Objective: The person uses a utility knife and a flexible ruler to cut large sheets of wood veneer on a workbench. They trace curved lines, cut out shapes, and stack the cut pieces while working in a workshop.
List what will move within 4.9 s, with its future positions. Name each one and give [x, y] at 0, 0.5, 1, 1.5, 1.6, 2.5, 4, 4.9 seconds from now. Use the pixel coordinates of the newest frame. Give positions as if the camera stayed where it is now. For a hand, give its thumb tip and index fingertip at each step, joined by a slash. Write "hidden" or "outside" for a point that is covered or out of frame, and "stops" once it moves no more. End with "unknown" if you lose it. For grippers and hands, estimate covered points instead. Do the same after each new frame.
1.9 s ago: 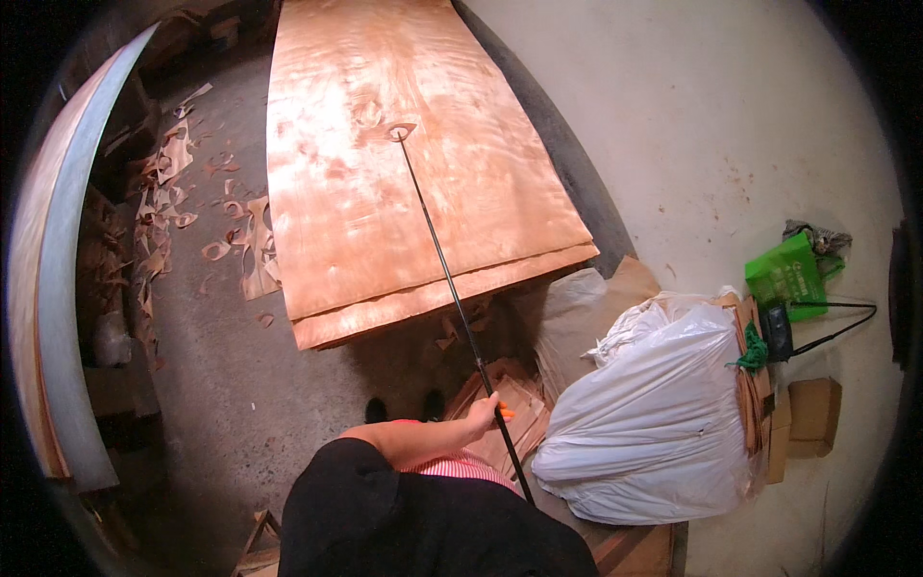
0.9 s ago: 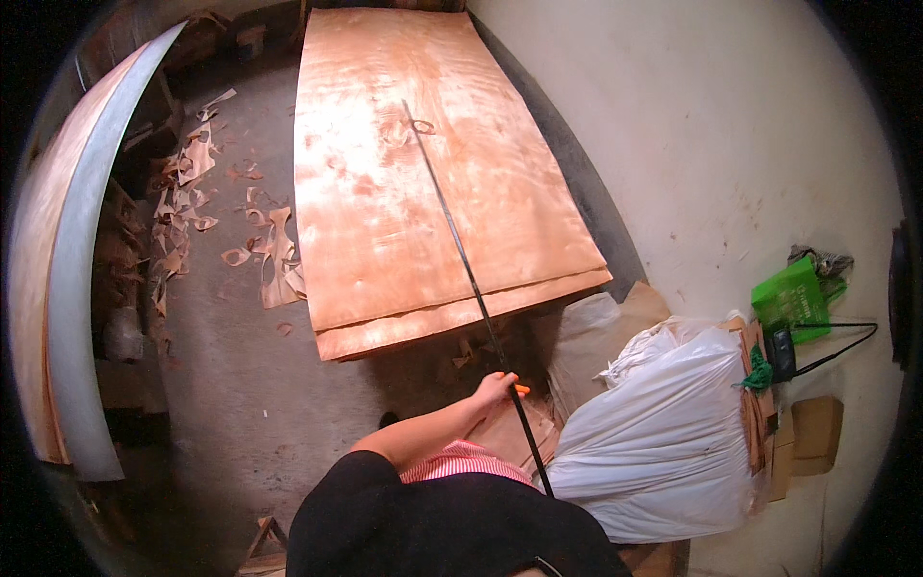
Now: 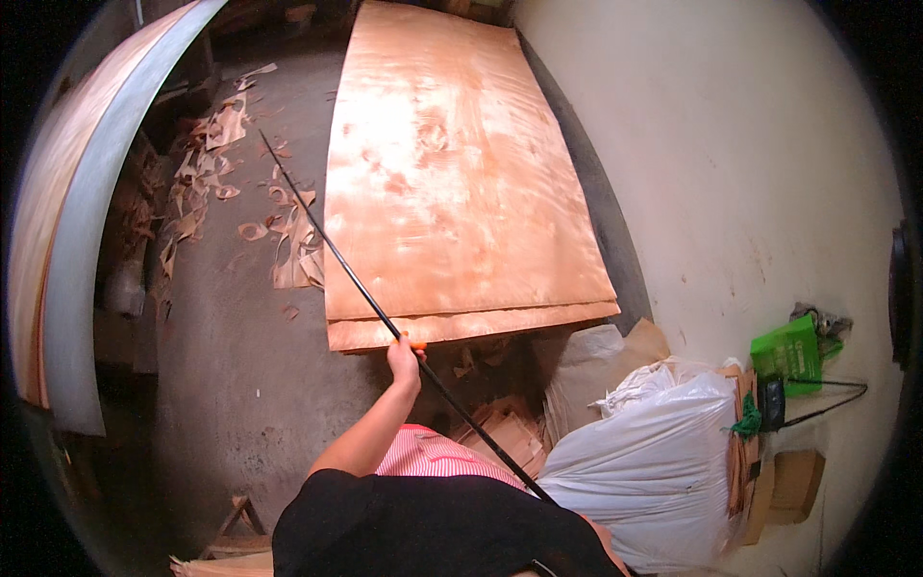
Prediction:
long black rod: [387, 320] [343, 279] [265, 191] [196, 127] [206, 120] [112, 144] [108, 141] [100, 154]
black utility knife: hidden hidden [477, 390] [272, 214] [228, 133] [143, 222] [118, 223] [119, 231]
left hand: [401, 335]/[407, 333] [416, 325]/[425, 319] [348, 381]/[361, 378] [226, 395]/[234, 396] [200, 392]/[208, 392] [46, 370]/[41, 376] unknown
right hand: [568, 528]/[573, 516] [552, 489]/[554, 478] [466, 394]/[457, 397] [261, 216]/[261, 235] [220, 131]/[213, 157] [147, 229]/[144, 254] [115, 220]/[114, 237] [117, 226]/[115, 243]

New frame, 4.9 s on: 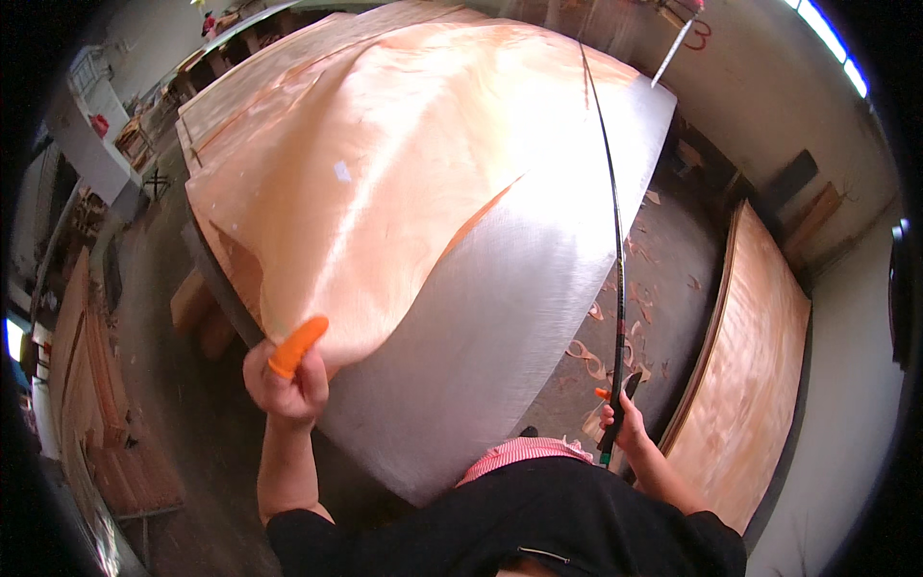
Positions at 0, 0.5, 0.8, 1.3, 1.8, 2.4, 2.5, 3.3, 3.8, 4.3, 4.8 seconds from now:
long black rod: [619, 245] [663, 255] [725, 277] [764, 293] [602, 193] [486, 120] [493, 113] [558, 147] stops
black utility knife: [625, 400] [645, 395] [671, 377] [689, 378] [607, 360] [643, 271] [644, 250] [634, 175] [642, 117] [662, 131] [716, 215]
large veneer sheet with a knot hole: [404, 166] [454, 198] [461, 216] [469, 215] [531, 161] [531, 161] [531, 161] [554, 131] [580, 110] [605, 125] [660, 209]
left hand: [315, 346]/[296, 321] [345, 489]/[329, 468] [389, 486]/[383, 471] [426, 492]/[426, 488] [524, 322]/[518, 327] [393, 294]/[379, 295] [403, 272]/[386, 267] [580, 252]/[577, 250] [586, 253]/[579, 256] [602, 276]/[591, 278] [673, 343]/[671, 341]
right hand: [625, 390]/[602, 393] [643, 376]/[634, 388] [665, 360]/[659, 375] [681, 365]/[676, 375] [611, 366]/[602, 351] [647, 278]/[645, 267] [646, 258]/[642, 245] [631, 172]/[633, 182] [634, 113]/[635, 119] [654, 125]/[654, 130] [713, 199]/[713, 205]

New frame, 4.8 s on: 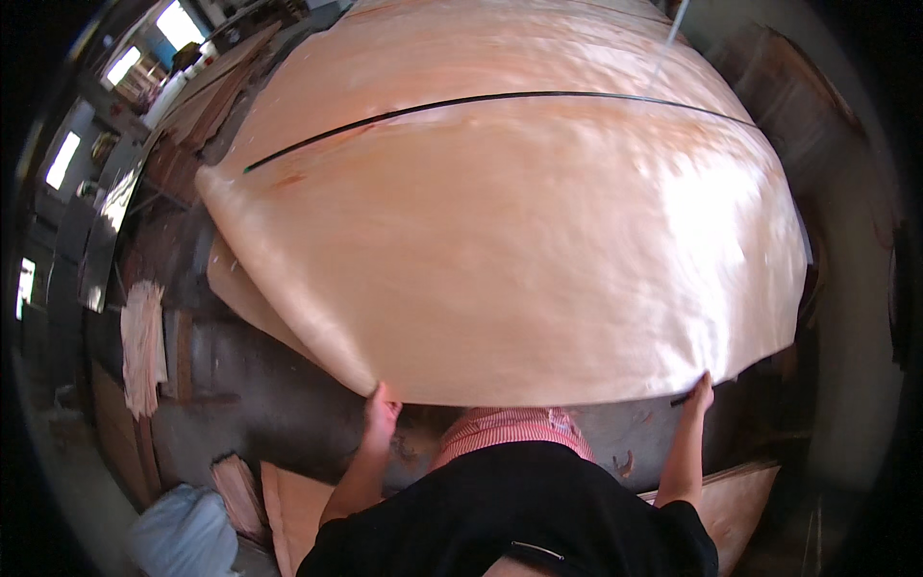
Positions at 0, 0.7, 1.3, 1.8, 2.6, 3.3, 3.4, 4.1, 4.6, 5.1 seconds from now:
black utility knife: [689, 394] [672, 377] [602, 219] [619, 242] [503, 291] [458, 351] [431, 348] [265, 325] [188, 325] [182, 324]
large veneer sheet with a knot hole: [519, 245] [527, 260] [502, 225] [453, 197] stops
left hand: [379, 381]/[386, 381] [428, 384]/[423, 395] [454, 227]/[429, 201] [433, 234]/[419, 210] [349, 151]/[347, 140] [303, 354]/[306, 340] [291, 369]/[294, 355] [215, 419]/[217, 419] [183, 407]/[185, 409] [151, 415]/[154, 412]
right hand: [707, 371]/[699, 378] [668, 383]/[666, 374] [610, 221]/[606, 197] [621, 245]/[621, 226] [506, 295]/[501, 275] [455, 358]/[454, 351] [436, 353]/[437, 347] [262, 330]/[262, 333] [186, 331]/[188, 335] [180, 329]/[183, 333]

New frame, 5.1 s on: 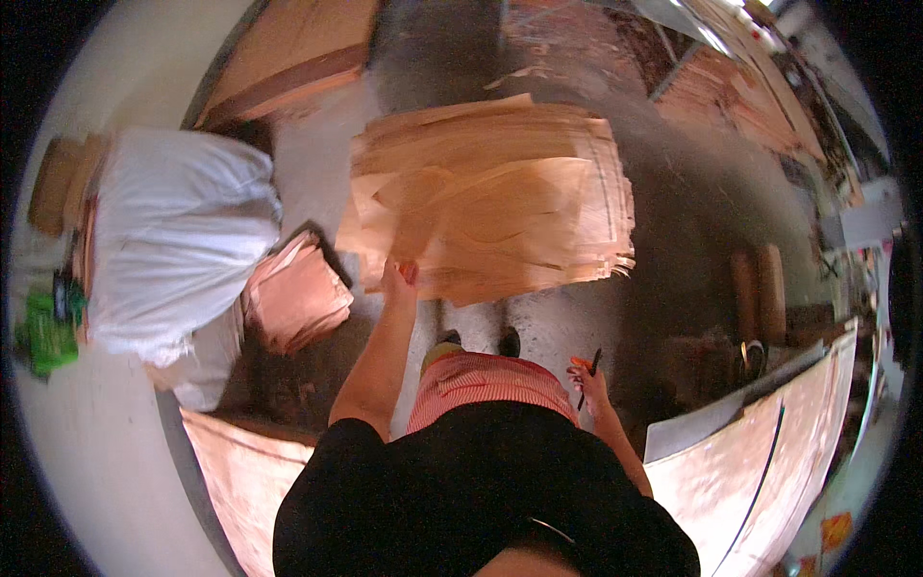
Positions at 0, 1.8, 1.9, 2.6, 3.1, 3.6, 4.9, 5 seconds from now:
black utility knife: [590, 375] [441, 546] [444, 547] outside outside outside outside outside
veneer piece with leaf-shaped cutouts: [469, 212] [647, 388] [668, 388] [737, 518] [685, 546] [680, 551] [669, 551] [669, 550]
left hand: [389, 254]/[399, 257] [706, 502]/[723, 486] [719, 506]/[737, 492] [714, 574]/[716, 576] outside outside [650, 575]/[663, 570] [649, 576]/[663, 571]
right hand: [582, 364]/[573, 360] [441, 544]/[444, 542] [443, 545]/[446, 542] outside outside outside outside outside

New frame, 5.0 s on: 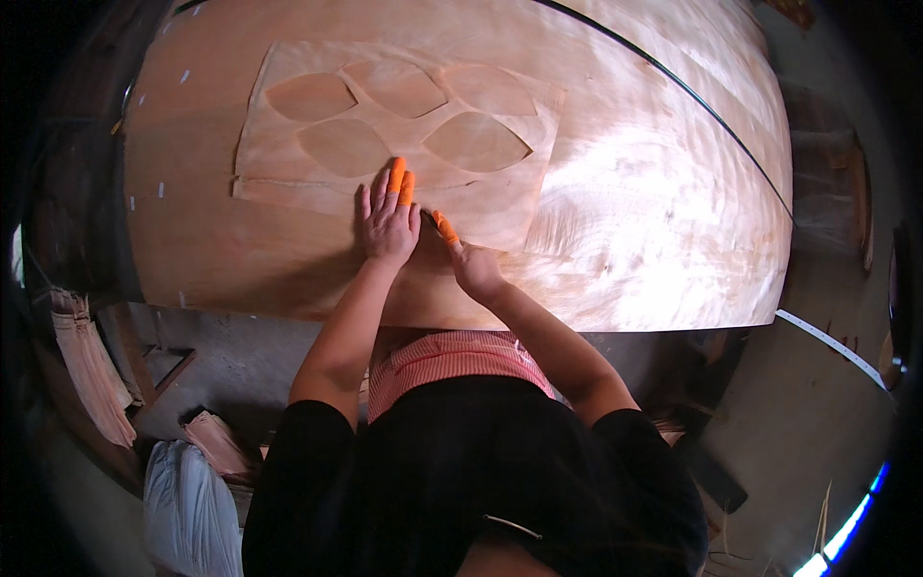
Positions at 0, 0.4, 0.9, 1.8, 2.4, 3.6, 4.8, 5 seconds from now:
black utility knife: [437, 226] [495, 242] [529, 223] [498, 186] [521, 224] [504, 236] [494, 235] [495, 235]
veneer piece with leaf-shaped cutouts: [398, 144] [398, 145] [395, 145] [399, 142] [407, 142] [394, 137] [285, 153] [198, 242]
left hand: [416, 207]/[408, 174] [430, 213]/[408, 176] [429, 214]/[408, 176] [434, 213]/[411, 174] [465, 228]/[478, 201] [446, 228]/[460, 189] [194, 246]/[194, 226] [206, 355]/[205, 344]
right hand: [456, 254]/[447, 231] [530, 255]/[495, 239] [563, 220]/[521, 218] [538, 192]/[499, 185] [535, 243]/[538, 239] [517, 255]/[519, 219] [510, 251]/[507, 220] [508, 253]/[510, 221]

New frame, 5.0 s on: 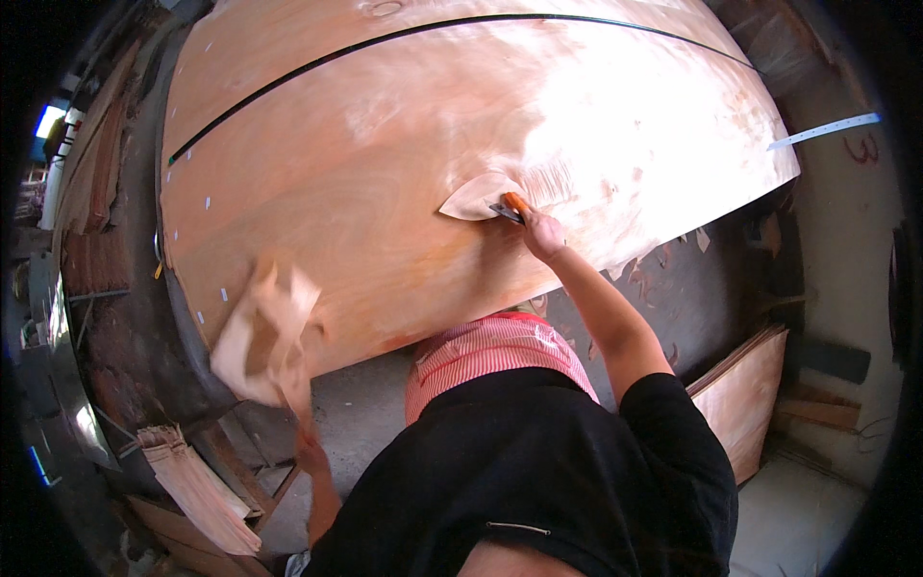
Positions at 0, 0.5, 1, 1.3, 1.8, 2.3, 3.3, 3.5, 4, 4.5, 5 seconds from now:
black utility knife: [509, 213] [509, 209] [510, 209] [521, 208] [774, 189] [838, 183] [833, 165] [828, 163] [824, 159] [699, 195] [582, 223]
veneer piece with leaf-shaped cutouts: [270, 332] [381, 412] hidden hidden hidden hidden hidden hidden hidden hidden hidden
white paper tape strip: [825, 128] [825, 128] [825, 128] [825, 128] [825, 128] [861, 148] [830, 147] [824, 146] [804, 154] [830, 102] [830, 102]
left hand: [308, 426]/[304, 418] [367, 432]/[361, 438] [406, 349]/[397, 339] [502, 250]/[494, 212] [503, 248]/[500, 207] [503, 249]/[500, 209] [503, 248]/[499, 208] [503, 248]/[498, 209] [501, 249]/[496, 211] [509, 247]/[503, 208] [515, 243]/[505, 206]
right hand: [527, 222]/[514, 196] [524, 221]/[512, 193] [522, 222]/[516, 198] [519, 214]/[520, 205] [760, 178]/[758, 168] [843, 161]/[831, 153] [827, 151]/[814, 135] [821, 150]/[809, 132] [821, 146]/[814, 135] [691, 190]/[686, 192] [571, 227]/[570, 233]

